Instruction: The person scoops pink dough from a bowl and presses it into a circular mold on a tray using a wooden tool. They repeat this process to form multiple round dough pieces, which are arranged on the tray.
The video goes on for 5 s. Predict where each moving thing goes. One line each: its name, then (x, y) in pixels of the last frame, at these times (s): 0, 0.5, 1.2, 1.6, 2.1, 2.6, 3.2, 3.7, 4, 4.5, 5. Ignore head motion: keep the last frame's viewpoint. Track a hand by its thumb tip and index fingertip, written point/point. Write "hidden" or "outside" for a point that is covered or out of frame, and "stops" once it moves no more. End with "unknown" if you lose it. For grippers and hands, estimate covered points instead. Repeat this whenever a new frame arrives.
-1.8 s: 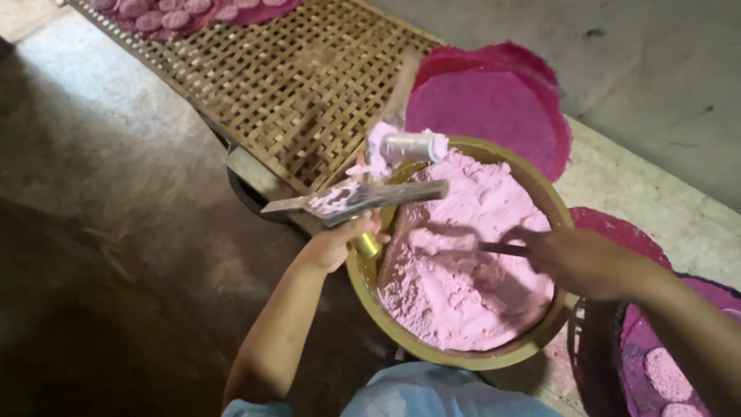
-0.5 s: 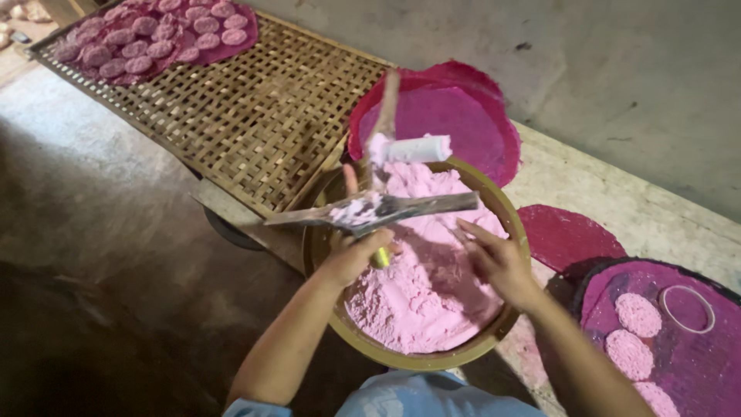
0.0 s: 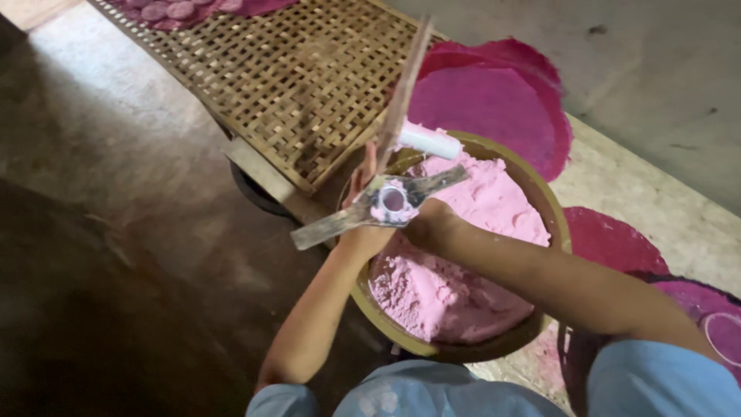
wooden dough press with brass barrel: (391, 195) (393, 189) (407, 226) (408, 226) (399, 220) (389, 198) (393, 185) (532, 280) (662, 401) outside outside
flat wooden spatula: (466, 254) (442, 280) (452, 253) (459, 235) (451, 221) (452, 195) (426, 239) (394, 252) (375, 260) (343, 273) (343, 273)
round black tray with purple liner: (700, 319) (700, 319) (700, 319) (700, 319) (700, 319) (700, 319) (700, 319) (700, 319) (700, 319) (700, 319) outside
left hand: (412, 205)/(387, 159) (409, 200)/(381, 156) (425, 248)/(431, 205) (418, 242)/(420, 210) (409, 231)/(405, 183) (399, 196)/(387, 166) (389, 184)/(378, 156) (476, 316)/(497, 302) (584, 404)/(589, 375) outside (602, 293)/(602, 288)
right hand: (409, 248)/(400, 248) (459, 291)/(437, 286) (466, 264)/(455, 236) (517, 262)/(505, 245) (495, 251)/(489, 233) (485, 232)/(477, 208) (449, 266)/(439, 238) (612, 253)/(622, 189) outside outside outside

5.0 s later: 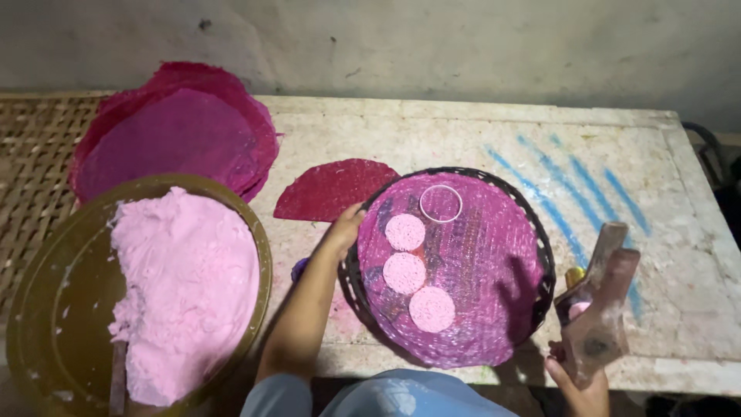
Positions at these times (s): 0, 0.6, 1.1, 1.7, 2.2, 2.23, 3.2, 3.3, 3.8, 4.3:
wooden dough press with brass barrel: (593, 319) (623, 264) (571, 252) (391, 259) (362, 233) (362, 234) (379, 227) (378, 219) (359, 216) (485, 223)
round black tray with purple liner: (449, 266) (432, 266) (421, 261) stops
thin white ring mold: (440, 204) (440, 204) (376, 243) (352, 242) (352, 242) (352, 242) (352, 242) (352, 242) (352, 242) (364, 251)
left hand: (365, 209)/(370, 203) (366, 331)/(348, 303) (368, 271)/(374, 259) (286, 196)/(328, 178) (279, 194)/(290, 198) (281, 196)/(291, 200) (303, 192)/(314, 192) (300, 187)/(312, 188) (282, 171)/(303, 167) (369, 282)/(372, 231)
right hand: (545, 359)/(557, 333) (566, 303)/(584, 291) (525, 304)/(533, 278) (440, 267)/(427, 312) (386, 235)/(409, 269) (386, 236)/(410, 271) (399, 230)/(429, 262) (399, 226)/(426, 254) (393, 230)/(406, 248) (513, 267)/(475, 265)

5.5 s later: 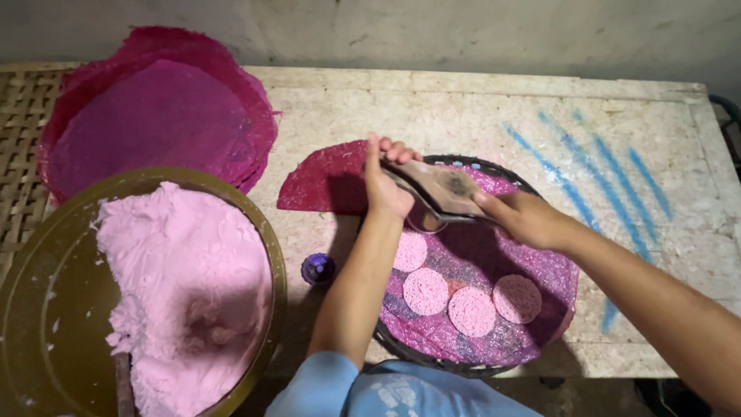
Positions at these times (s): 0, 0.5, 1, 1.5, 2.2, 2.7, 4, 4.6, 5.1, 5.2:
wooden dough press with brass barrel: (449, 191) (446, 192) (459, 177) (428, 197) outside outside outside (51, 318) (36, 352) (16, 353)
flat wooden spatula: (124, 385) (124, 385) (124, 385) (124, 385) (124, 385) hidden hidden (39, 296) (20, 336) (87, 329)
left hand: (371, 134)/(386, 147) (375, 145)/(382, 162) (410, 171)/(438, 197) (419, 246)/(404, 203) outside outside/(13, 398) (17, 325)/outside (70, 325)/(33, 290) (43, 352)/outside (57, 365)/outside
right hand: (479, 197)/(498, 234) (471, 198)/(493, 220) (492, 191)/(500, 211) (482, 249)/(483, 230) outside outside (158, 337)/(162, 339) (83, 294)/(76, 287) (97, 334)/(78, 318) (52, 364)/(29, 348)

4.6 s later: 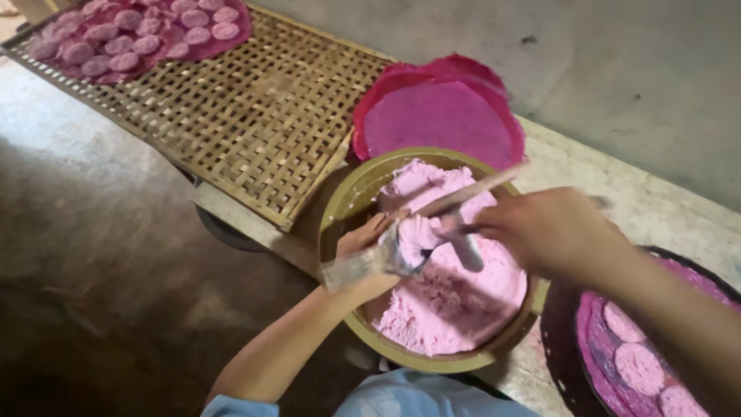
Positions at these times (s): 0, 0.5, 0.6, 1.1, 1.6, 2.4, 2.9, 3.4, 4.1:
wooden dough press with brass barrel: (405, 241) (402, 259) (401, 253) (387, 246) (386, 227) (333, 184) outside outside outside
flat wooden spatula: (469, 229) (459, 250) (506, 272) (456, 252) (439, 238) (450, 284) (439, 288) (427, 293) (427, 293)
round black tray with purple liner: (654, 342) (654, 342) (654, 342) (654, 342) (654, 342) (654, 342) (654, 342) (654, 342) (662, 399)
left hand: (414, 253)/(408, 216) (397, 261)/(399, 217) (404, 276)/(408, 226) (392, 250)/(381, 208) (386, 236)/(381, 196) (362, 209)/(355, 201) outside/(617, 405) outside (567, 311)/(569, 291)
right hand: (494, 245)/(471, 235) (517, 281)/(494, 260) (452, 279)/(441, 258) (498, 272)/(472, 252) (463, 269)/(448, 238) (457, 297)/(443, 263) outside outside outside

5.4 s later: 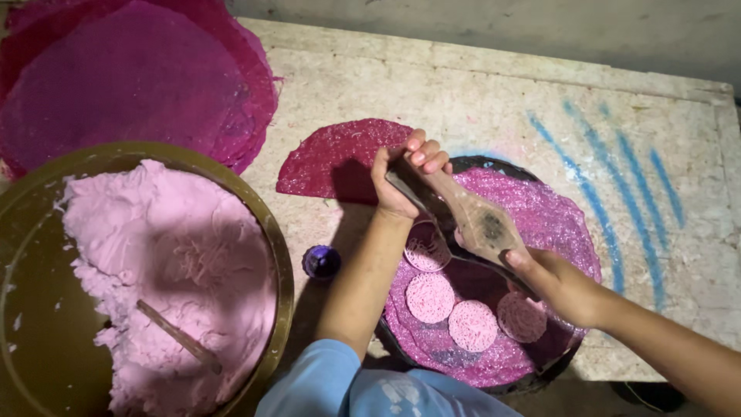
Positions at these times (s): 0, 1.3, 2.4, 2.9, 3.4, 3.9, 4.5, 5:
wooden dough press with brass barrel: (472, 222) (451, 217) (677, 307) (680, 318) (512, 261) (496, 260) (487, 251) (496, 243)
thin white ring mold: (427, 248) (427, 248) (465, 253) (488, 263) (484, 266) stops
left hand: (383, 147)/(408, 152) (366, 136)/(396, 139) (466, 272)/(449, 213) (472, 282)/(467, 265) (415, 181)/(443, 201) (405, 194)/(418, 208) (402, 181)/(416, 198) (410, 171)/(425, 187)
right hand: (512, 252)/(512, 282) (489, 244)/(487, 270) (709, 391)/(640, 314) (710, 391)/(638, 326) (548, 278)/(551, 319) (529, 272)/(539, 296) (520, 268)/(527, 290) (528, 256)/(534, 275)

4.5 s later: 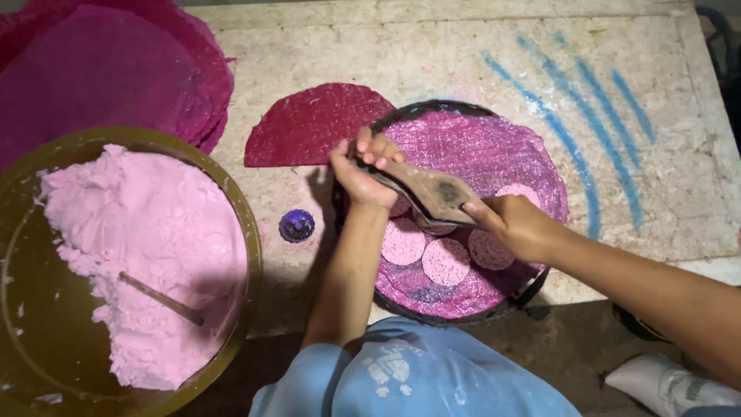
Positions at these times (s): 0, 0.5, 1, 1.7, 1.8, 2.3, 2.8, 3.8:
wooden dough press with brass barrel: (438, 195) (446, 186) (456, 179) (587, 200) (598, 209) (638, 221) (498, 380) outside
thin white ring mold: (437, 214) (437, 214) (437, 214) (435, 213) (433, 213) (465, 171) (452, 170) (452, 170)
left hand: (346, 140)/(362, 154) (353, 129)/(369, 142) (389, 161)/(414, 172) (433, 228)/(427, 192) (445, 234)/(429, 186) (480, 203)/(467, 138) (525, 372)/(542, 355) outside
right hand: (470, 205)/(485, 228) (475, 192)/(490, 213) (493, 191)/(498, 209) (611, 244)/(553, 250) (621, 253)/(562, 257) (656, 271)/(593, 266) (572, 381)/(584, 326) (68, 255)/outside

